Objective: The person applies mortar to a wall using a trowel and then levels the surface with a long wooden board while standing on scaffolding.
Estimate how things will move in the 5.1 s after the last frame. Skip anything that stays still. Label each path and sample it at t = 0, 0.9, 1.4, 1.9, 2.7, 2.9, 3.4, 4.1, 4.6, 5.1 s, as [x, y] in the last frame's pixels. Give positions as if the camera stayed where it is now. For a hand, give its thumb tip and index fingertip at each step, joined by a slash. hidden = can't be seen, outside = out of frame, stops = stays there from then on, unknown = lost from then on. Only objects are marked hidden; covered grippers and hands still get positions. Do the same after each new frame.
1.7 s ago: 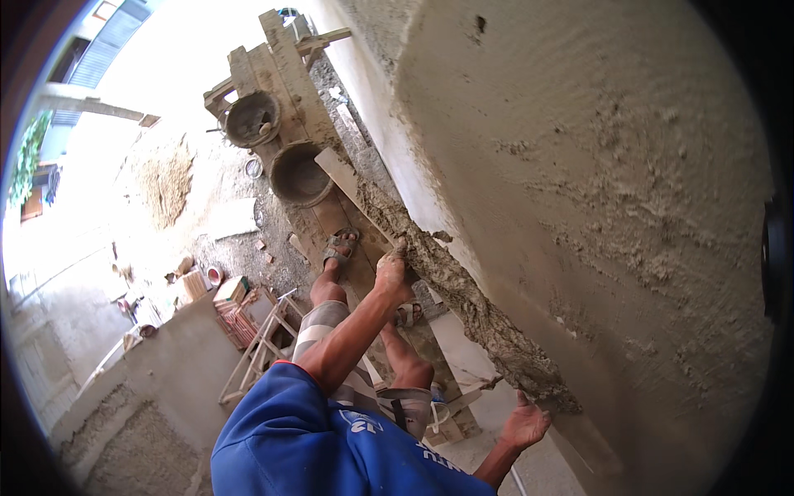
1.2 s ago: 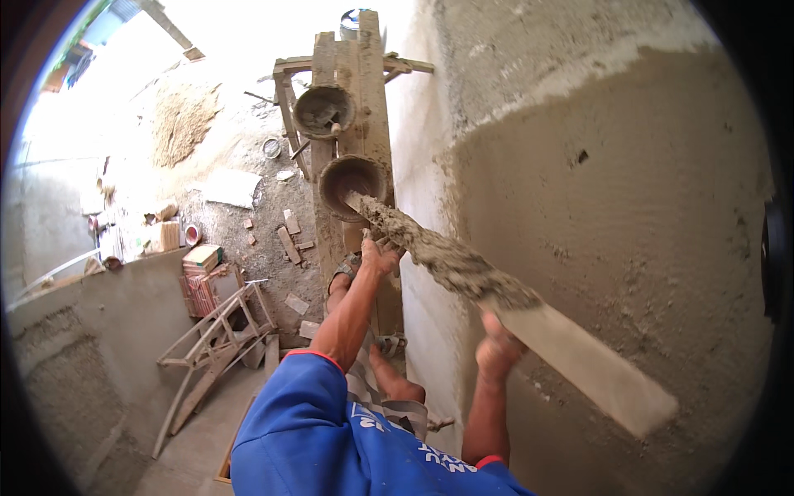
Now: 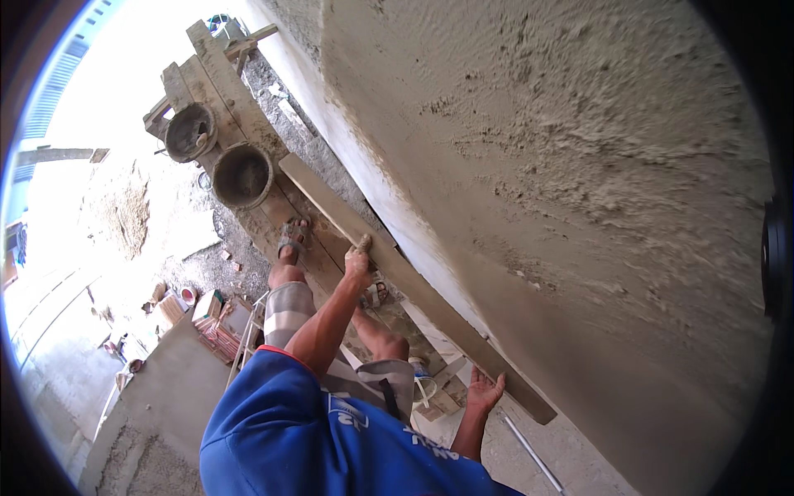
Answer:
long wooden screed board: [413, 285] [420, 239] [403, 199] [398, 175] [406, 157] [415, 155] [431, 156] [500, 175] [440, 149] [560, 187]
left hand: [369, 235]/[373, 239] [403, 215]/[402, 217] [383, 166]/[383, 170] [374, 131]/[373, 139] [371, 109]/[375, 114] [393, 113]/[394, 118] [376, 76]/[386, 80] [448, 76]/[447, 85] [356, 30]/[368, 33] [456, 4]/[459, 15]
right hand: [506, 372]/[498, 361] [472, 301]/[467, 298] [456, 271]/[451, 264] [456, 257]/[450, 248] [474, 262]/[466, 250] [501, 291]/[491, 275] [494, 264]/[485, 254] [569, 335]/[564, 319] [497, 233]/[490, 226] [596, 338]/[589, 321]

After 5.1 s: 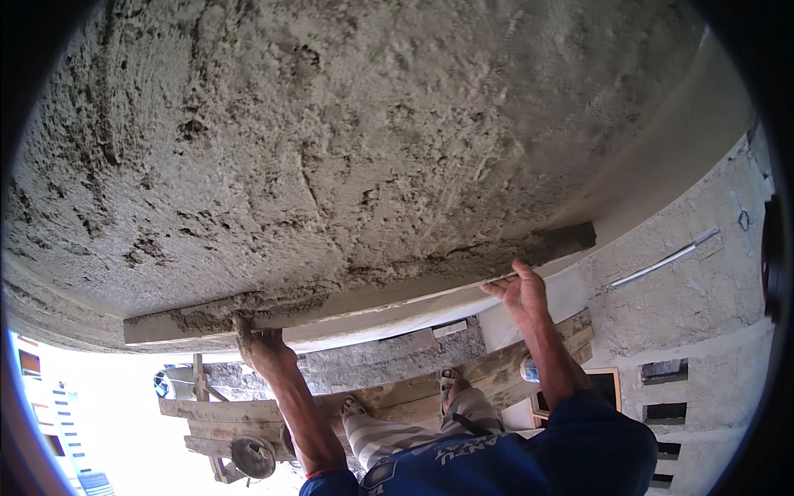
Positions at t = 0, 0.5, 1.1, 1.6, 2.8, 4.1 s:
long wooden screed board: [370, 290] [397, 261] [444, 336] [448, 376] [312, 421] [464, 372]
left hand: [236, 321]/[242, 306] [248, 294]/[255, 272] [298, 381]/[298, 356] [355, 423]/[357, 413] [322, 440]/[307, 458] [399, 393]/[406, 387]
right hand: [514, 259]/[501, 255] [601, 214]/[585, 209] [602, 282]/[594, 273] [573, 313]/[557, 291] [323, 476]/[300, 464] [585, 322]/[570, 315]

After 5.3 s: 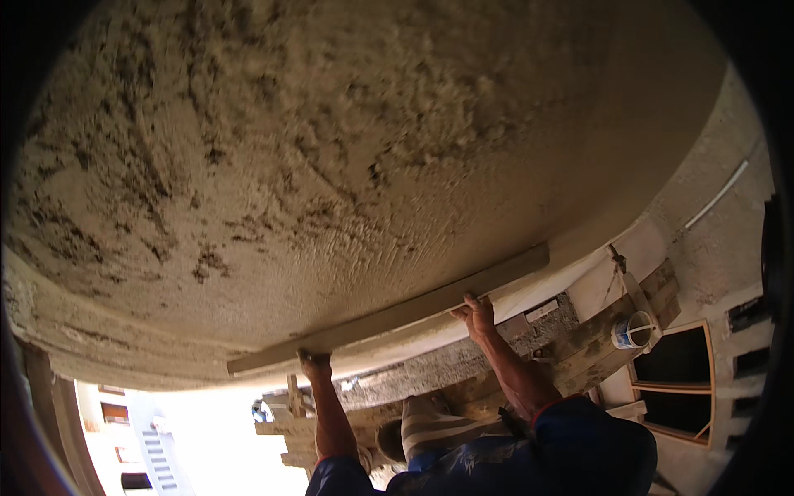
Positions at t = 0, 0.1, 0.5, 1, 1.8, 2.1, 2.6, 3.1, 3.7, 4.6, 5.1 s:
long wooden screed board: [395, 317] [391, 319] [451, 245] [445, 192] [416, 100] [372, 193] outside [401, 92] [407, 82] [360, 43] [358, 275]
left hand: [300, 348]/[306, 338] [291, 355]/[297, 344] [280, 329]/[291, 311] [237, 308]/[253, 286] [171, 276]/[193, 252] [174, 313]/[186, 296] [114, 253]/[140, 222] [132, 284]/[155, 263] [138, 285]/[158, 264] [112, 258]/[131, 241] [214, 328]/[224, 315]
right hand: [466, 294]/[470, 283] [458, 296]/[462, 285] [530, 209]/[532, 197] [561, 127]/[554, 139] [613, 7]/[583, 30] [493, 133]/[508, 143] unknown

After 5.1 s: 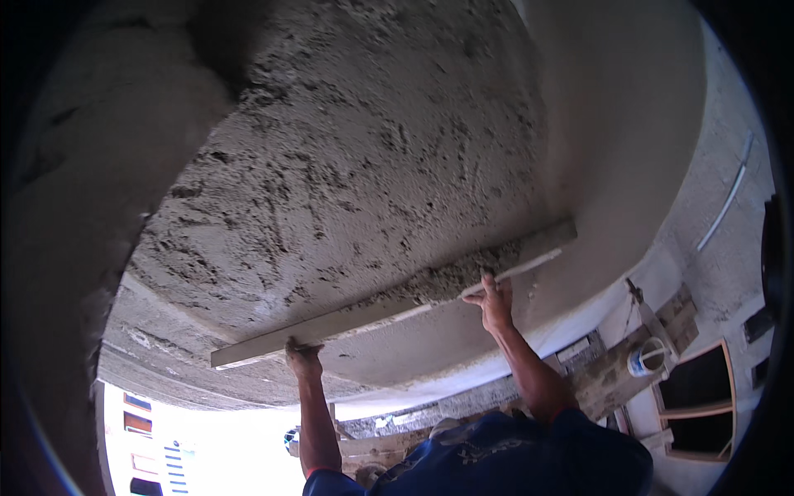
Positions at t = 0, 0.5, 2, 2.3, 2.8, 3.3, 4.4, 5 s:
long wooden screed board: [399, 304] [378, 173] [530, 345] [527, 375] [495, 457] outside outside outside
left hand: [287, 339]/[294, 331] [214, 281]/[226, 272] [405, 417]/[410, 411] [439, 439]/[442, 434] outside outside outside outside
right hand: [486, 273]/[490, 269] [478, 91]/[488, 112] [611, 292]/[604, 267] [619, 294]/[605, 277] [548, 404]/[527, 400] [433, 458]/[432, 466] [447, 434]/[448, 428] [391, 477]/[383, 474]

